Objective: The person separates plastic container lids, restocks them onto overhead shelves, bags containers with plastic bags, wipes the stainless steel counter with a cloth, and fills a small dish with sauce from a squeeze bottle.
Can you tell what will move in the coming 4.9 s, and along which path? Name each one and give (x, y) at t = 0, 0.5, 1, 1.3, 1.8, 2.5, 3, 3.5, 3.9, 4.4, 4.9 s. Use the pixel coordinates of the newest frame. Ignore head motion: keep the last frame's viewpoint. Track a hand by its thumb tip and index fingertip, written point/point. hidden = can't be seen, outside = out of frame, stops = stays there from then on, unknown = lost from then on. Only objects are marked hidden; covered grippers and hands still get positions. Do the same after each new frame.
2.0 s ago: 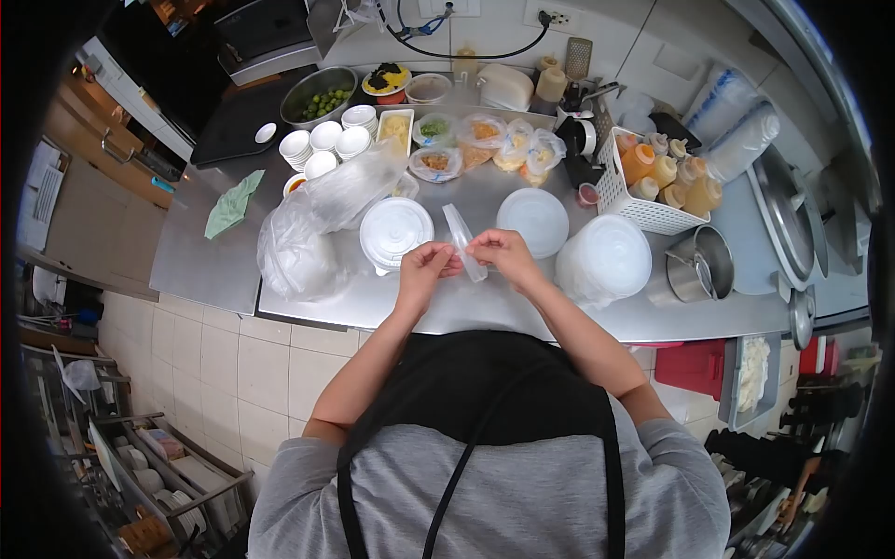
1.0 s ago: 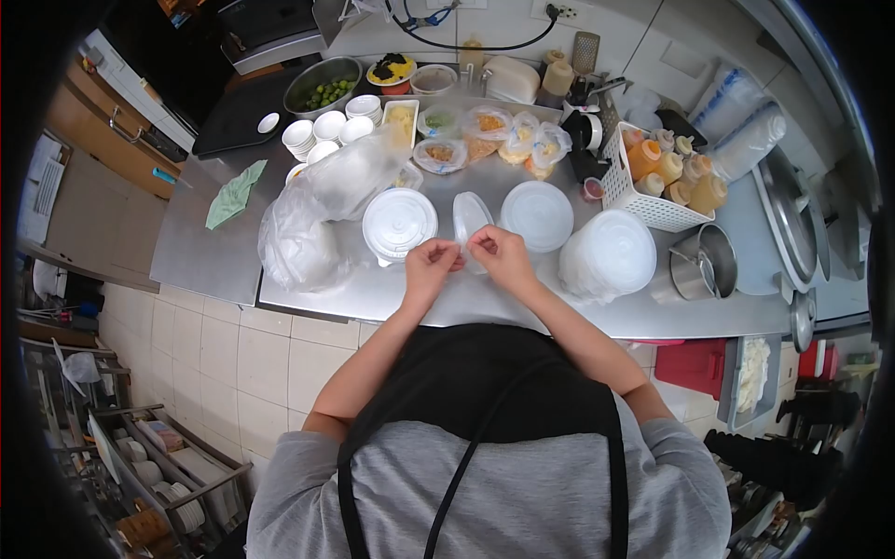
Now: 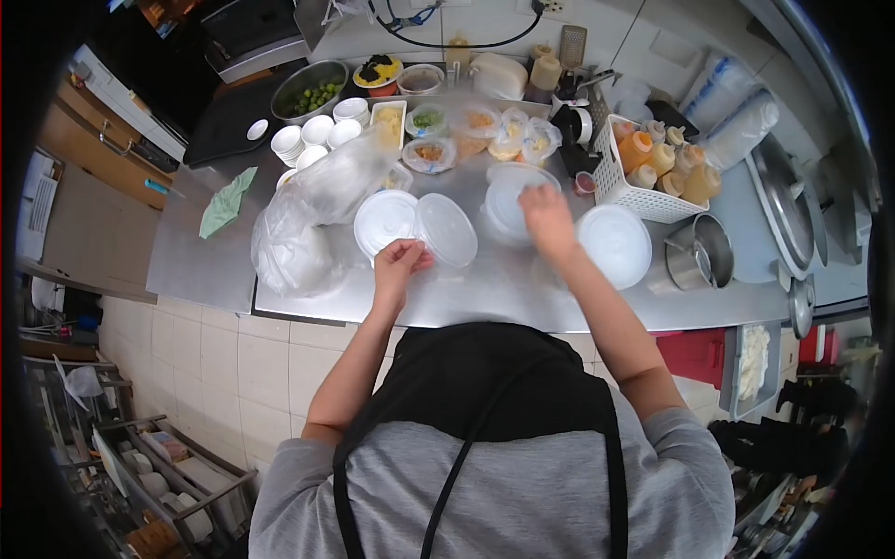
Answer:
thin bunch of clear lids: (446, 231) (452, 231) (453, 233) (457, 233) (458, 230) (458, 229) (456, 225) (465, 236) (458, 231) (428, 228) (438, 236)
short stack of clear lids: (517, 215) (517, 215) (517, 215) (519, 205) (510, 200) stops
clear round plastic lid: (522, 197) (501, 210) (526, 203) (521, 196) (510, 194) (516, 195) (516, 195) (516, 195) (516, 195) (516, 195) hidden
clear round plastic lid: hidden hidden hidden hidden hidden hidden hidden hidden hidden (548, 154) (516, 191)
left hand: (420, 243)/(423, 244) (424, 242)/(429, 243) (427, 242)/(432, 244) (430, 242)/(435, 244) (430, 240)/(435, 243) (434, 237)/(438, 239) (445, 245)/(451, 243) (447, 248)/(454, 248) (442, 247)/(448, 248) (397, 241)/(403, 241) (415, 245)/(420, 245)
right hand: (530, 210)/(525, 203) (515, 246)/(514, 242) (503, 223)/(505, 220) (502, 222)/(499, 216) (497, 222)/(491, 218) (481, 228)/(486, 211) (458, 242)/(460, 235) (467, 242)/(463, 241) (460, 250)/(463, 246) (529, 184)/(531, 181) (486, 222)/(486, 216)

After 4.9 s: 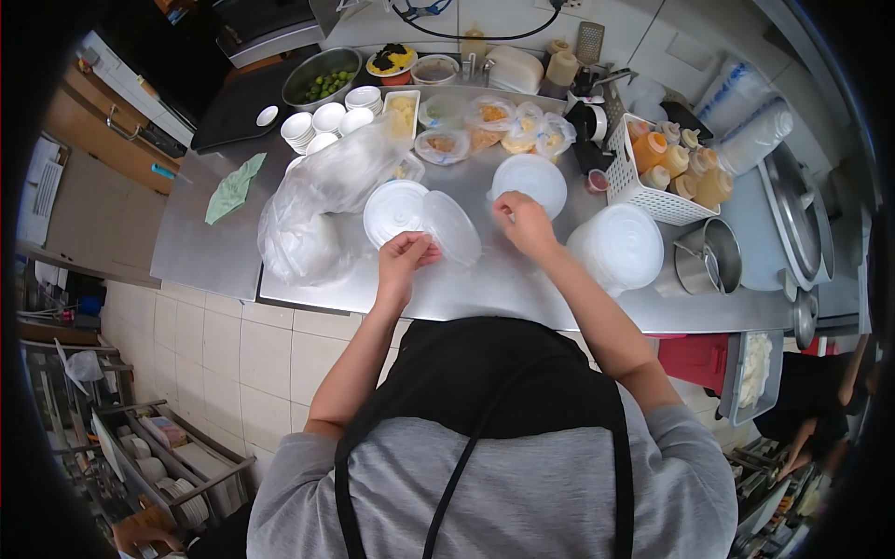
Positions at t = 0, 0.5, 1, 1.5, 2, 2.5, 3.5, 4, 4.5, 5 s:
thin bunch of clear lids: (450, 228) (461, 225) (471, 234) (483, 265) stops
short stack of clear lids: (529, 190) (529, 190) (529, 190) (530, 194) (529, 196) (549, 146) hidden hidden hidden hidden
clear round plastic lid: hidden (464, 206) (534, 139) (528, 188) (527, 193) (541, 142) hidden hidden hidden hidden
left hand: (426, 236)/(431, 237) (429, 228)/(436, 230) (421, 244)/(426, 249) (500, 171)/(486, 159) (511, 185)/(509, 181) (508, 126)/(506, 117) (375, 84)/(398, 76) (416, 103)/(440, 106) (519, 164)/(527, 165) (637, 259)/(651, 237)
right hand: (498, 216)/(498, 210) (493, 215)/(493, 214) (538, 181)/(537, 174) (542, 198)/(565, 184) (546, 199)/(567, 188) (565, 171)/(596, 125) unknown

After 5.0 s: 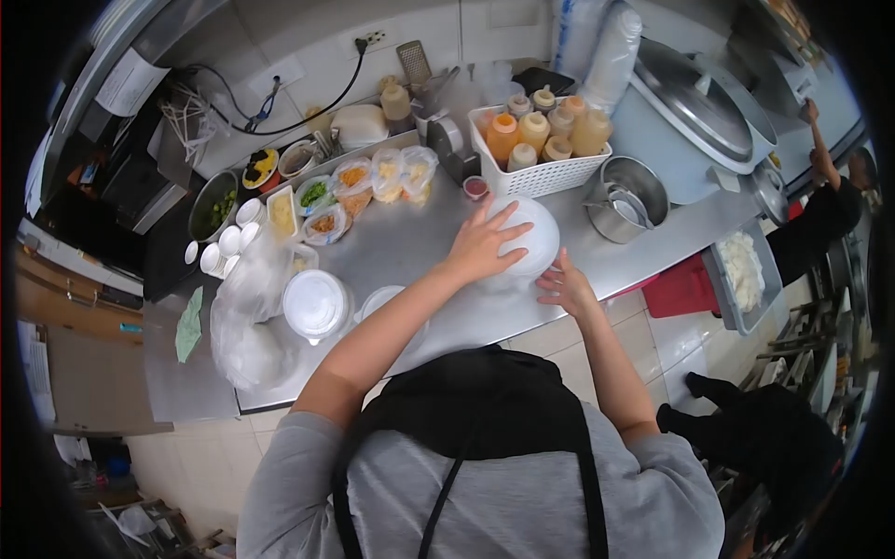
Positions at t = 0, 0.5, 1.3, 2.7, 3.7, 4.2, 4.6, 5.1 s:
thin bunch of clear lids: (387, 310) (387, 310) (387, 310) (387, 310) (391, 287) (388, 272) (389, 275) (359, 277)
tall stack of clear lids: (515, 243) (474, 252) hidden hidden hidden hidden hidden hidden
left hand: (520, 250)/(526, 221) (470, 262)/(469, 234) unknown
right hand: (563, 247)/(551, 260) (523, 252)/(495, 260) unknown

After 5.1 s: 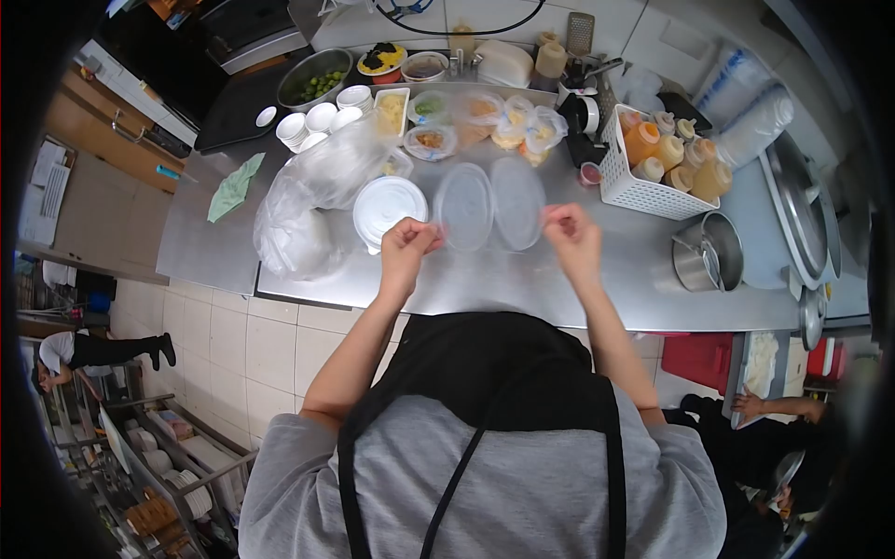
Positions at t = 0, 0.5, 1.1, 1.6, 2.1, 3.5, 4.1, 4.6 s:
thin bunch of clear lids: (464, 207) (471, 196) (562, 11) hidden hidden hidden hidden hidden
nested stack of whitish tabbed lids: (389, 211) (389, 211) (389, 211) (389, 211) (389, 211) (499, 211) (487, 223) (481, 232)
clear round plastic lid: (516, 203) (473, 198) (555, 29) hidden hidden hidden hidden hidden
left hand: (433, 227)/(434, 233) (442, 219)/(440, 223) (421, 175)/(428, 170) (389, 205)/(395, 204) (370, 210)/(379, 212) (482, 247)/(484, 239) (474, 247)/(477, 242) (481, 250)/(476, 243)
right hand: (542, 226)/(544, 220) (485, 257)/(483, 246) (600, 126)/(581, 72) unknown

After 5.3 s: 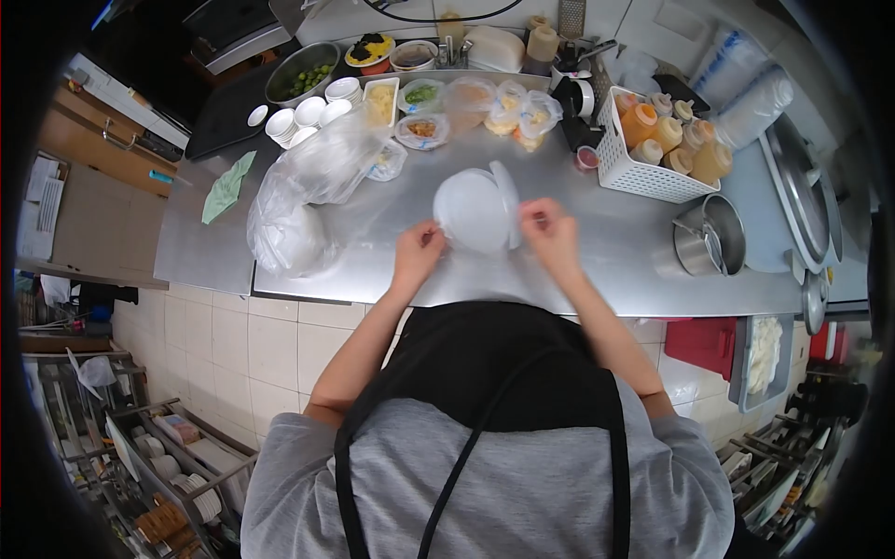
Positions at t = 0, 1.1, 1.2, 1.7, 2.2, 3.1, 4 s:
nested stack of whitish tabbed lids: (470, 208) (462, 193) (462, 193) (462, 193) (462, 193) (476, 172) (465, 200)
clear round plastic lid: (506, 203) (538, 208) (538, 208) (538, 208) hidden hidden hidden
clear round plastic lid: hidden (459, 203) (493, 182) (545, 208) stops
left hand: (440, 233)/(441, 237) (444, 227)/(444, 232) (436, 225)/(438, 228) (425, 230)/(430, 232) (417, 231)/(424, 233) (456, 211)/(459, 195) (458, 216)/(450, 203)
right hand: (523, 218)/(525, 214) (472, 218)/(474, 218) (494, 209)/(495, 206) (536, 244)/(532, 231) (543, 243)/(542, 233) (465, 225)/(474, 214) (474, 219)/(477, 215)

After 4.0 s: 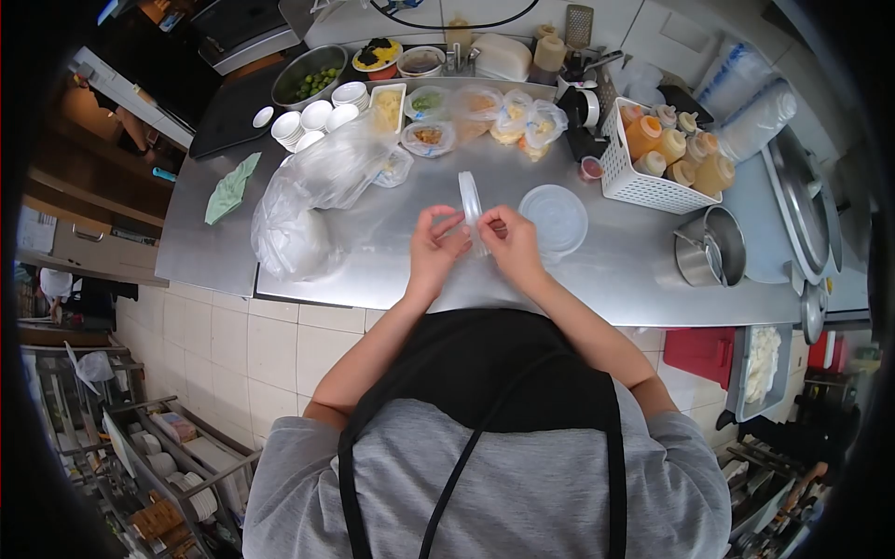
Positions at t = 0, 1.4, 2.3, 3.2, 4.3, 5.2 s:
nested stack of whitish tabbed lids: (471, 210) (449, 216) hidden (480, 214) (450, 215) (457, 221)
clear round plastic lid: hidden hidden hidden hidden (549, 187) (555, 209)
left hand: (464, 226)/(456, 212) (414, 225)/(419, 230) unknown
right hand: (480, 228)/(483, 225) (534, 253)/(535, 245) (524, 249)/(518, 238) (469, 232)/(471, 235) (567, 220)/(568, 214) (543, 243)/(547, 237)

